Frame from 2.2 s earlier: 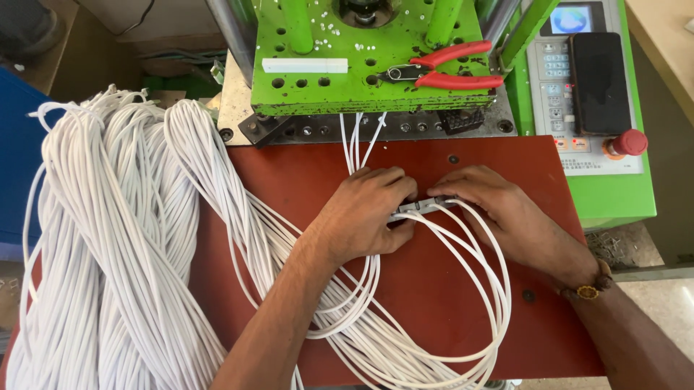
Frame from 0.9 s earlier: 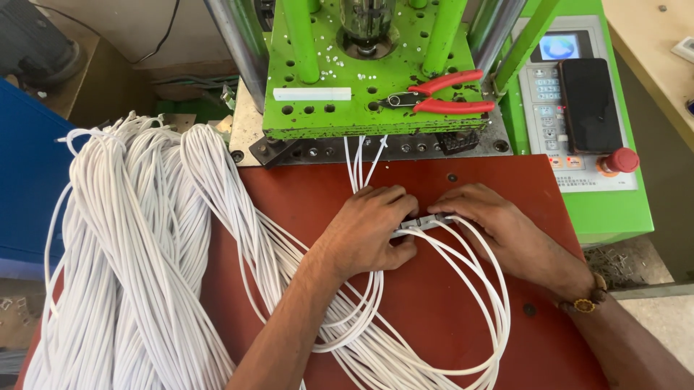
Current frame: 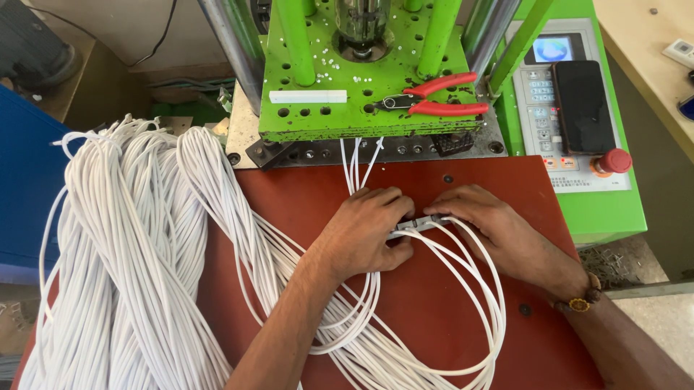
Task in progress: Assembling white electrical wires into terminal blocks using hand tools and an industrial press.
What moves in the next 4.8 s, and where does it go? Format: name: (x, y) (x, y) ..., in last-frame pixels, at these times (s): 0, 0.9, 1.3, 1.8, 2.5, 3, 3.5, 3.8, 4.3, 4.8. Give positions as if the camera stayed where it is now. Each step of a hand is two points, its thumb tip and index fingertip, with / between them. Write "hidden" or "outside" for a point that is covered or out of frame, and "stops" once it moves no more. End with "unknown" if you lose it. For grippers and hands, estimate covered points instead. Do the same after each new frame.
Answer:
small bunch of white cables: (372, 285) (372, 285) (372, 285) (369, 264) (367, 263) (376, 256) (375, 251) (375, 253) (262, 270) hidden
grey slotted metal bar: hidden hidden hidden hidden hidden hidden hidden hidden (365, 153) (391, 198)
left hand: (403, 249)/(401, 220) (403, 250)/(402, 220) (394, 234)/(408, 199) (374, 197)/(376, 176) (372, 201)/(375, 178) (376, 191)/(339, 141) (366, 181)/(348, 154) (361, 164)/(370, 181) (371, 278)/(386, 301) (424, 321)/(400, 291)
right hand: (445, 238)/(428, 213) (446, 239)/(427, 213) (461, 208)/(443, 188) (401, 133)/(410, 103) (415, 146)/(395, 134) (477, 140)/(482, 137) (380, 70)/(390, 76) (402, 84)/(404, 84) (414, 150)/(429, 145) (459, 205)/(451, 196)

